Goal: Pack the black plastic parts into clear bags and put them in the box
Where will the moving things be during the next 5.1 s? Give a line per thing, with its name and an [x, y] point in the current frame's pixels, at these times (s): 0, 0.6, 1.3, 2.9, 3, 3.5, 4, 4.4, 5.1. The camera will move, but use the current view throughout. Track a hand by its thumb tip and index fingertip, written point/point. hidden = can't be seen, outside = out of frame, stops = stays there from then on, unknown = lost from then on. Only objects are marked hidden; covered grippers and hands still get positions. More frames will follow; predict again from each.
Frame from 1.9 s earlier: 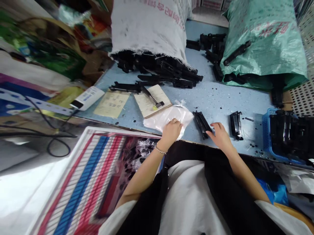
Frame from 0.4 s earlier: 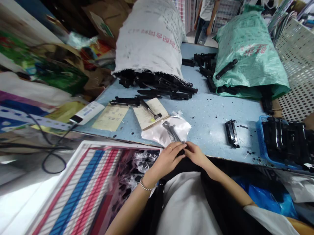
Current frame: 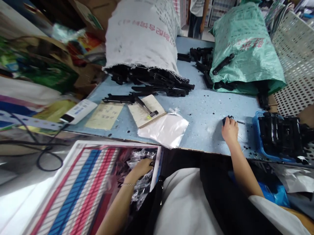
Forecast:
black plastic parts: [227, 121] [231, 122] [208, 128] hidden hidden [131, 154] [117, 159] [131, 161] hidden
clear plastic bag: hidden [172, 127] [173, 128] hidden hidden [134, 155] [121, 159] [133, 160] hidden
left hand: [154, 166]/[156, 165] [178, 131]/[178, 134] [173, 131]/[179, 129] unknown
right hand: [223, 127]/[223, 119] [225, 124]/[232, 118] [208, 135]/[205, 136] [190, 141]/[189, 140] [190, 141]/[189, 140] [189, 141]/[189, 139] [189, 142]/[189, 139] [189, 142]/[189, 139] [190, 142]/[186, 143]

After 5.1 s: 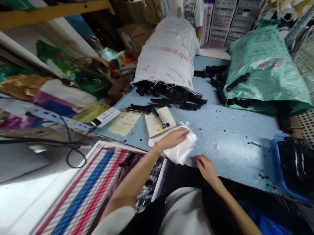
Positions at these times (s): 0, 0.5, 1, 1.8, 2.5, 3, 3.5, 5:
black plastic parts: [189, 106] [208, 120] [227, 149] [221, 151] [217, 149] [230, 159] stops
black plastic parts: hidden hidden [205, 111] [205, 111] [205, 111] [202, 124] [214, 141] [224, 158]
black plastic parts: hidden hidden hidden hidden hidden [199, 100] [199, 100] [215, 153]
left hand: [183, 138]/[187, 132] [211, 122]/[207, 115] [227, 140]/[227, 140] [224, 150]/[217, 138] [214, 144]/[215, 138] [205, 126]/[195, 118] [220, 145]/[211, 127] [209, 152]/[211, 142]
right hand: [197, 160]/[193, 159] [219, 150]/[215, 148] [227, 155]/[219, 157] [225, 147]/[225, 145] [214, 126]/[211, 127] [209, 134]/[208, 130] [223, 127]/[221, 135] [203, 103]/[202, 98]

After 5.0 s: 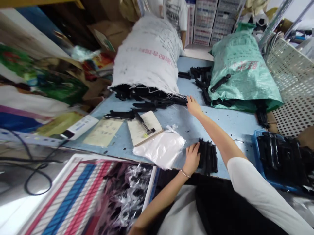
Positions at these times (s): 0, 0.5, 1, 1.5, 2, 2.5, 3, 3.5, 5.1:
black plastic parts: [213, 158] [213, 158] [213, 158] [213, 158] [213, 158] [213, 158] [213, 158] [213, 158] [217, 151]
black plastic parts: [208, 157] [208, 157] [208, 157] [208, 157] [208, 157] [208, 157] [208, 157] [208, 157] [210, 151]
black plastic parts: [179, 101] [189, 136] [192, 146] [191, 147] [199, 150] stops
black plastic parts: hidden hidden hidden [207, 98] [215, 110] [207, 145] [194, 139] [192, 148] [199, 156]
black plastic parts: hidden hidden hidden hidden hidden [226, 105] [226, 105] [224, 102] [195, 147]
left hand: [197, 153]/[199, 143] [190, 131]/[189, 121] [199, 138]/[196, 139] [189, 138]/[187, 134] [194, 138]/[191, 130] [208, 145]/[203, 134] [195, 138]/[190, 129] [191, 150]/[187, 139] [192, 140]/[192, 135]
right hand: [188, 105]/[187, 100] [200, 138]/[198, 145] [203, 141]/[202, 145] [204, 120]/[203, 122] [220, 117]/[218, 118] [212, 136]/[211, 135] [198, 157]/[198, 158] [230, 105]/[231, 101] [205, 163]/[204, 158]

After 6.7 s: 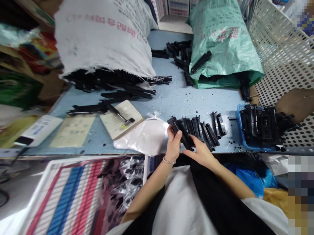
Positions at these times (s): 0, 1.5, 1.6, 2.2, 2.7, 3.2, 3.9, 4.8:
black plastic parts: [189, 128] [189, 128] [189, 128] [189, 128] [189, 128] [189, 128] [180, 129] [166, 128]
black plastic parts: [181, 133] outside [284, 91] [151, 127] [148, 144] [112, 162] hidden hidden
clear plastic bag: hidden hidden hidden [152, 133] [151, 134] [139, 151] hidden hidden
right hand: [184, 152]/[186, 136] outside [268, 101]/[252, 100] [169, 136]/[167, 135] [170, 138]/[163, 149] [161, 163]/[157, 153] [185, 139]/[188, 128] [170, 137]/[170, 136]

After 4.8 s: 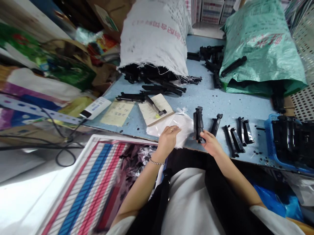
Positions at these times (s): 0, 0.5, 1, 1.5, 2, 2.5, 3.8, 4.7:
black plastic parts: [234, 140] [234, 140] [234, 140] [234, 140] [234, 140] [234, 140] [232, 137] [190, 129]
black plastic parts: [216, 125] [216, 125] [215, 131] [207, 128] [205, 125] [201, 125] [158, 165] hidden
black plastic parts: [199, 125] [188, 134] [154, 168] hidden hidden hidden hidden hidden
clear plastic bag: [180, 128] [182, 128] [152, 160] hidden hidden hidden hidden hidden
clear plastic bag: hidden hidden hidden hidden [180, 128] [180, 129] [155, 162] hidden
left hand: [174, 133]/[181, 131] [180, 142]/[188, 128] [157, 168]/[160, 162] unknown
right hand: [200, 133]/[199, 133] [195, 135]/[190, 142] [218, 128]/[209, 123] [212, 130]/[213, 128] [206, 137]/[204, 134] [203, 134]/[196, 134] [231, 146]/[239, 137] [195, 138]/[191, 137]

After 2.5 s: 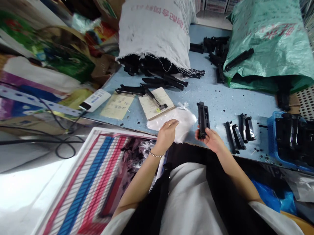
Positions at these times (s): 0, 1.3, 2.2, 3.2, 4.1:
black plastic parts: [235, 136] [235, 134] [192, 125] [189, 125] hidden
black plastic parts: [203, 120] [159, 159] hidden hidden hidden
clear plastic bag: [181, 124] [155, 155] hidden hidden hidden
clear plastic bag: hidden hidden [177, 124] [188, 124] hidden
left hand: [174, 128]/[180, 126] [158, 162]/[161, 162] [181, 127]/[181, 127] [188, 150]/[199, 137] unknown
right hand: [205, 130]/[198, 129] [232, 142]/[240, 133] [196, 133]/[192, 132] [192, 137]/[190, 137] [245, 139]/[247, 137]

